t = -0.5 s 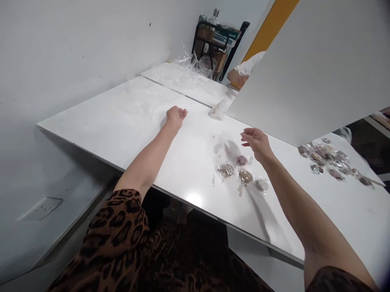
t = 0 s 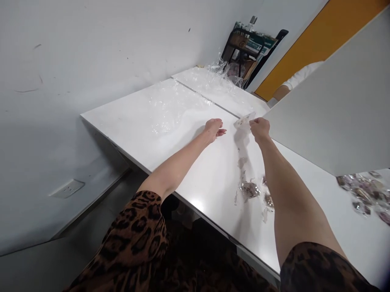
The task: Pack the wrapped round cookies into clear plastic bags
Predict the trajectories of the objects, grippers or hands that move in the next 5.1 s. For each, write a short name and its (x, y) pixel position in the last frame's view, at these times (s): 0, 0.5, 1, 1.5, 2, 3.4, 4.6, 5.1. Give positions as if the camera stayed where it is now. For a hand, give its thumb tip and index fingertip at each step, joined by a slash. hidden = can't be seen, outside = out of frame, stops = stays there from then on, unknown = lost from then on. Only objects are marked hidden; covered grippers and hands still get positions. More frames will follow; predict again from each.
clear plastic bag: (245, 123) (258, 131) (274, 169) (285, 174) (262, 186) (346, 164) hidden hidden
wrapped golden cookie: hidden hidden hidden (275, 173) (265, 186) (283, 235) stops
right hand: (249, 121)/(252, 121) (242, 156)/(239, 152) (290, 170)/(285, 170) (330, 178)/(329, 182) (282, 182)/(288, 169) (364, 163)/(358, 167) unknown

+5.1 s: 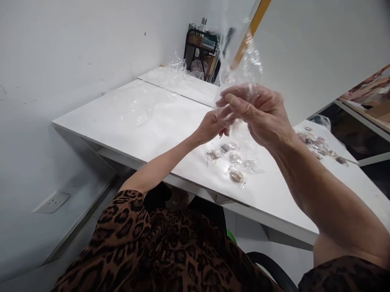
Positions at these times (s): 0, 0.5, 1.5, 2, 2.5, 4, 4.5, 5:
clear plastic bag: (239, 85) (169, 66) (164, 87) stops
wrapped brown cookie: (213, 155) (213, 155) (226, 156) (223, 160) (229, 158) (230, 160) (231, 159) (232, 157)
wrapped golden cookie: (235, 159) (235, 159) (235, 159) (235, 159) (236, 160) (299, 162) hidden hidden
wrapped grey cookie: (250, 165) (250, 165) (252, 163) (262, 160) (239, 160) hidden hidden hidden
left hand: (237, 115)/(235, 118) (169, 78)/(167, 75) (223, 164)/(221, 156) (224, 165)/(224, 158) (231, 164)/(227, 156) (234, 167)/(231, 159) (234, 168)/(231, 159) (235, 163)/(232, 158)
right hand: (230, 99)/(224, 97) (256, 156)/(255, 153) (252, 159)/(260, 162) (254, 159)/(263, 150) (234, 158)/(242, 155) (303, 155)/(302, 155) (297, 155)/(300, 155) unknown

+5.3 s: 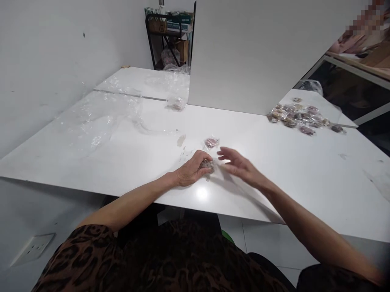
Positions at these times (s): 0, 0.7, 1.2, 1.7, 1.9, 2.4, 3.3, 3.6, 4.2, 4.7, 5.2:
clear plastic bag: (177, 103) (177, 103) (177, 103) (177, 103) (177, 103) (177, 103) (177, 105) (184, 111) (187, 154) (196, 151) (203, 153)
wrapped brown cookie: (207, 165) (256, 160) (277, 115) hidden hidden hidden hidden hidden hidden hidden hidden
wrapped pink cookie: (211, 143) (211, 143) (211, 143) (214, 143) (238, 145) (278, 113) hidden hidden hidden hidden hidden
left hand: (210, 169)/(211, 162) (211, 162)/(211, 154) (205, 155)/(204, 150) (199, 151)/(199, 146) (199, 153)/(200, 147) (197, 148)/(197, 144) (200, 150)/(205, 145) (198, 145)/(200, 141) (186, 134)/(188, 134) (189, 137)/(190, 135) unknown
right hand: (224, 164)/(220, 149) (258, 158)/(258, 158) (258, 116)/(263, 118) (211, 148)/(210, 147) (235, 146)/(233, 147) (268, 119)/(272, 117) (174, 109)/(181, 102) (189, 107)/(195, 109) (195, 151)/(198, 141) (209, 143)/(212, 138) (223, 134)/(228, 131)

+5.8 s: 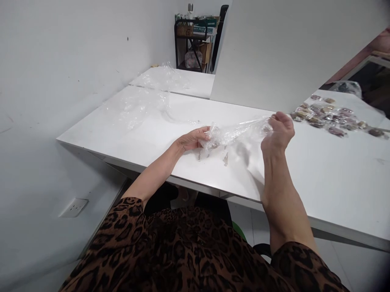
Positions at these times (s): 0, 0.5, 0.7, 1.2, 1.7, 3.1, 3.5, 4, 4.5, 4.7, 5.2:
clear plastic bag: (230, 136) (216, 119) (215, 128) (203, 136) (214, 143) (210, 151) (212, 147) (215, 149) (226, 152) (232, 148) (240, 158)
wrapped pink cookie: hidden hidden hidden (203, 128) hidden (208, 139) (208, 134) (212, 134) (226, 133) (232, 132) hidden
wrapped golden cookie: hidden hidden hidden (208, 129) hidden (222, 138) (222, 136) (220, 139) (218, 143) (218, 140) hidden
left hand: (211, 139)/(216, 132) (216, 138)/(212, 131) (211, 126)/(214, 128) (204, 118)/(200, 118) (217, 130)/(209, 127) (211, 128)/(207, 130) (206, 122)/(205, 125) (210, 119)/(204, 126) (220, 121)/(218, 126) (218, 126)/(210, 128) (217, 127)/(206, 124)
right hand: (274, 117)/(275, 114) (215, 136)/(218, 128) (218, 135)/(217, 134) (219, 141)/(214, 143) (222, 132)/(225, 135) (233, 124)/(232, 130) (230, 121)/(227, 130) (230, 124)/(230, 129) (230, 126)/(230, 125) (237, 121)/(235, 128) (238, 119)/(241, 128)

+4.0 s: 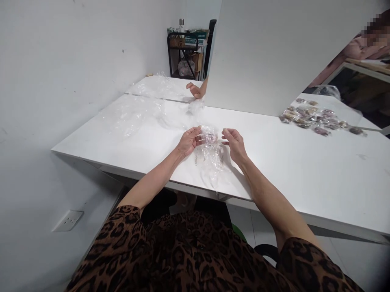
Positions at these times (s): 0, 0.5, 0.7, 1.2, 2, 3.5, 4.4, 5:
clear plastic bag: (210, 152) (219, 154) (224, 150) (231, 159) (216, 155) (219, 129) (226, 164) (160, 73)
wrapped pink cookie: (207, 139) (219, 136) (224, 136) hidden hidden hidden hidden (230, 158)
wrapped golden cookie: (214, 143) (212, 146) (213, 143) hidden hidden hidden hidden (226, 142)
left hand: (204, 125)/(199, 131) (214, 126)/(212, 130) (212, 131)/(205, 133) (211, 132)/(201, 129) (218, 136)/(211, 141) (226, 75)/(223, 85) (230, 133)/(224, 137) (146, 79)/(150, 75)
right hand: (224, 129)/(224, 133) (223, 130)/(224, 129) (230, 126)/(229, 132) (230, 124)/(234, 132) (234, 121)/(228, 132) (255, 152)/(255, 149) (224, 149)/(219, 144) (228, 125)/(230, 123)

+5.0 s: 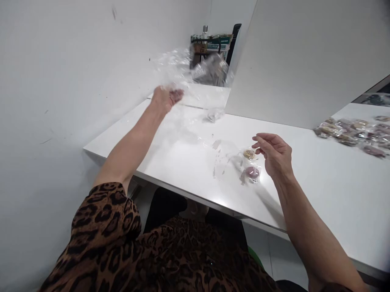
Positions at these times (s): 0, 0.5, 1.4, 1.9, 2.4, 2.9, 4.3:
clear plastic bag: (186, 81) (159, 102) stops
clear plastic bag: (213, 115) (213, 115) (216, 114) (231, 136) (241, 146) (253, 153) (254, 177)
left hand: (171, 87)/(176, 83) (204, 115)/(197, 102) (216, 121)/(213, 108) (228, 131)/(225, 125) (235, 135)/(229, 138) (237, 143)/(232, 146) (234, 136)/(235, 141)
right hand: (256, 139)/(257, 136) (250, 145)/(249, 145) (241, 150)/(239, 152) (247, 145)/(253, 135) (239, 154)/(240, 139) (270, 138)/(259, 141) (262, 139)/(252, 145)

